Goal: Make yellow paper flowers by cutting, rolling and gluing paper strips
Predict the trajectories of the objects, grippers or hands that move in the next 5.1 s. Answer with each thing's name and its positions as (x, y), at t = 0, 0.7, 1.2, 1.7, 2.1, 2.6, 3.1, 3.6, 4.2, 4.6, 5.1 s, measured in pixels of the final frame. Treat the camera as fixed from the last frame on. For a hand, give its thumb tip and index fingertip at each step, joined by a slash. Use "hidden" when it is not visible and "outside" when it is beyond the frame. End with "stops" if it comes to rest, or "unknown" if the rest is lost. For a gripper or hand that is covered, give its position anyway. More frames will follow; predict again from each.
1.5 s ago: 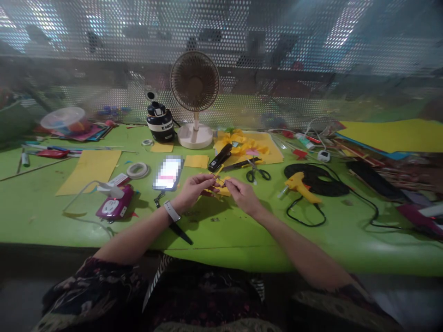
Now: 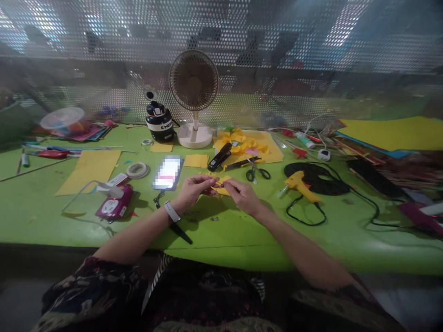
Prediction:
small fringed yellow paper piece: (218, 183) (215, 182) (215, 182) (215, 183) (216, 183) (216, 183) (216, 183) (218, 185) (217, 183) (207, 175) (213, 179)
thin blue pen: hidden (227, 189) (228, 188) (228, 190) (228, 189) (229, 189) (228, 191) (227, 192) (227, 188) (236, 182) (243, 181)
left hand: (216, 181)/(216, 181) (213, 179)/(212, 181) (213, 180)/(214, 179) (213, 180)/(212, 182) (215, 180)/(215, 180) (214, 180)/(213, 181) (214, 181)/(214, 182) (214, 181)/(213, 182) (214, 179)/(213, 179) (206, 170)/(206, 170) (211, 176)/(212, 176)
right hand: (223, 184)/(223, 192) (220, 188)/(214, 185) (221, 187)/(215, 186) (219, 189)/(213, 184) (219, 189)/(214, 187) (220, 188)/(215, 184) (217, 192)/(215, 186) (221, 186)/(216, 186) (221, 186)/(215, 186) (228, 181)/(225, 182) (242, 177)/(243, 179)

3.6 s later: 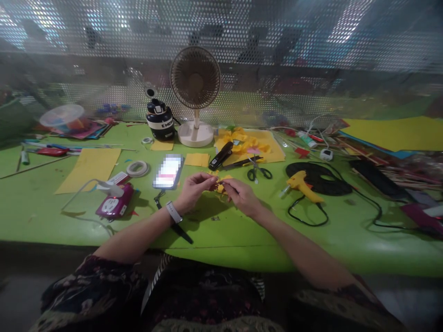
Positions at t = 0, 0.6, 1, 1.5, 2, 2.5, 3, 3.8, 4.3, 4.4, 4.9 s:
small fringed yellow paper piece: (219, 184) (218, 182) (208, 174) (214, 179) (220, 187) (220, 187) (220, 189) (192, 159) (200, 167) (201, 169) hidden
thin blue pen: (228, 192) (228, 188) (238, 182) (244, 180) hidden hidden hidden (247, 186) stops
left hand: (215, 181)/(214, 182) (215, 179)/(214, 178) (207, 169)/(207, 169) (212, 176)/(213, 176) (219, 182)/(219, 186) (221, 184)/(221, 186) (220, 184)/(221, 189) (197, 156)/(199, 161) (201, 163)/(201, 166) (203, 165)/(202, 168) (199, 168)/(200, 167)
right hand: (222, 185)/(217, 185) (222, 186)/(216, 186) (229, 180)/(226, 182) (243, 176)/(244, 179) (223, 188)/(220, 184) (222, 189)/(220, 186) (222, 188)/(221, 188) (221, 205)/(219, 207) (258, 172)/(256, 171) (258, 173)/(257, 173) (245, 181)/(245, 181)

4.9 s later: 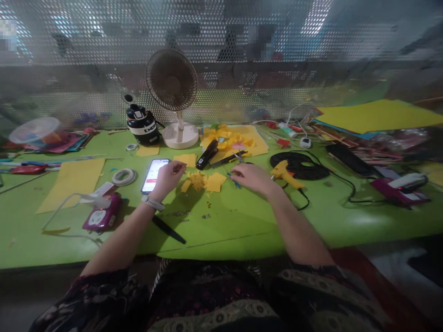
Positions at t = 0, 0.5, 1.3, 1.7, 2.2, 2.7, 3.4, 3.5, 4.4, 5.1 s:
yellow paper square: (184, 160) (186, 160) (186, 140) (204, 173) (199, 178) (199, 182) stops
left hand: (186, 169)/(187, 168) (190, 167)/(182, 162) (182, 140)/(184, 144) (198, 177)/(195, 177) (195, 179)/(201, 177) (203, 187)/(204, 183) (203, 188)/(205, 185) (203, 188)/(205, 185) (206, 192)/(203, 179) (207, 193)/(202, 178)
right hand: (232, 177)/(232, 177) (232, 175)/(232, 176) (235, 165)/(231, 160) (214, 180)/(205, 177) (211, 178)/(212, 181) (209, 181)/(212, 183) (209, 182)/(212, 184) (209, 181)/(212, 184) (208, 184)/(213, 189) (205, 189)/(216, 191)

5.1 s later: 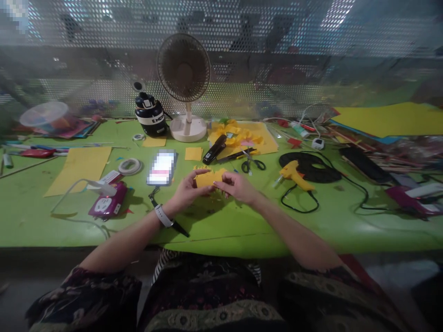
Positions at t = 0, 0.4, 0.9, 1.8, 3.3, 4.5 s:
left hand: (214, 188)/(209, 172) (209, 182)/(204, 168) (209, 185)/(207, 169) (210, 187)/(208, 167) (210, 182)/(205, 187) (215, 190)/(220, 186)
right hand: (212, 184)/(223, 187) (217, 178)/(227, 182) (217, 186)/(220, 185) (214, 186)/(222, 189) (215, 190)/(209, 192) (213, 181)/(216, 183)

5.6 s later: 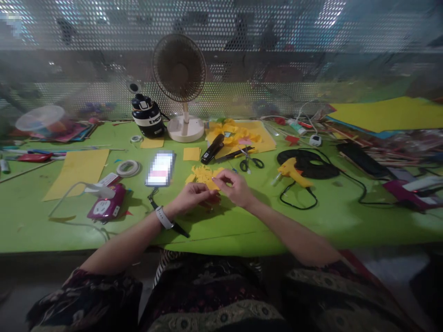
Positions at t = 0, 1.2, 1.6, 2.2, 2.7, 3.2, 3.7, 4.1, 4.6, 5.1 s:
yellow paper square: (213, 184) (211, 178) (209, 180) (203, 172) (203, 172) (202, 172) (204, 173) (198, 168) (195, 165) (194, 165)
black-handled scissors: (249, 161) (249, 161) (249, 161) (249, 161) (247, 164) (251, 164) (257, 172) (229, 177) (203, 181) (203, 184)
left hand: (217, 192)/(213, 198) (211, 182)/(211, 188) (210, 179)/(208, 187) (206, 176)/(203, 181) (205, 177)/(204, 181) (204, 175)/(202, 179) (204, 175)/(204, 177) (199, 170)/(197, 174) (195, 167)/(195, 171) (195, 167)/(195, 171)
right hand: (212, 179)/(218, 185) (210, 181)/(220, 186) (236, 159)/(240, 164) unknown

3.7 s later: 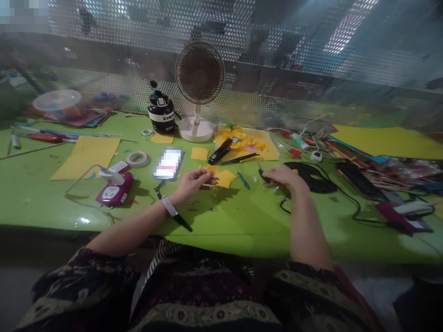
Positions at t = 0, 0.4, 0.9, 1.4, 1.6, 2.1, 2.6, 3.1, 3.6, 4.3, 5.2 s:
yellow paper square: (213, 172) (208, 167) (205, 164) (205, 163) (205, 164) (205, 164) (205, 165) (205, 165) (207, 167) (209, 169) (210, 171)
black-handled scissors: (264, 176) (245, 175) (222, 175) (221, 178) (221, 179) (220, 178) (220, 178) (220, 179) (221, 177) (224, 176) (225, 177)
left hand: (213, 173)/(212, 176) (210, 168)/(206, 172) (206, 165)/(204, 169) (206, 165)/(204, 169) (206, 166)/(205, 170) (206, 167)/(205, 170) (206, 167)/(205, 170) (206, 166)/(205, 170) (209, 168)/(207, 173) stops
right hand: (263, 176)/(266, 182) (239, 178)/(243, 177) (216, 189)/(227, 187) (214, 190)/(226, 188) (213, 190)/(225, 188) (212, 190)/(225, 189) (213, 189)/(225, 189) (213, 188)/(226, 190) (215, 187)/(227, 188) (217, 186)/(229, 187) (218, 186)/(229, 188)

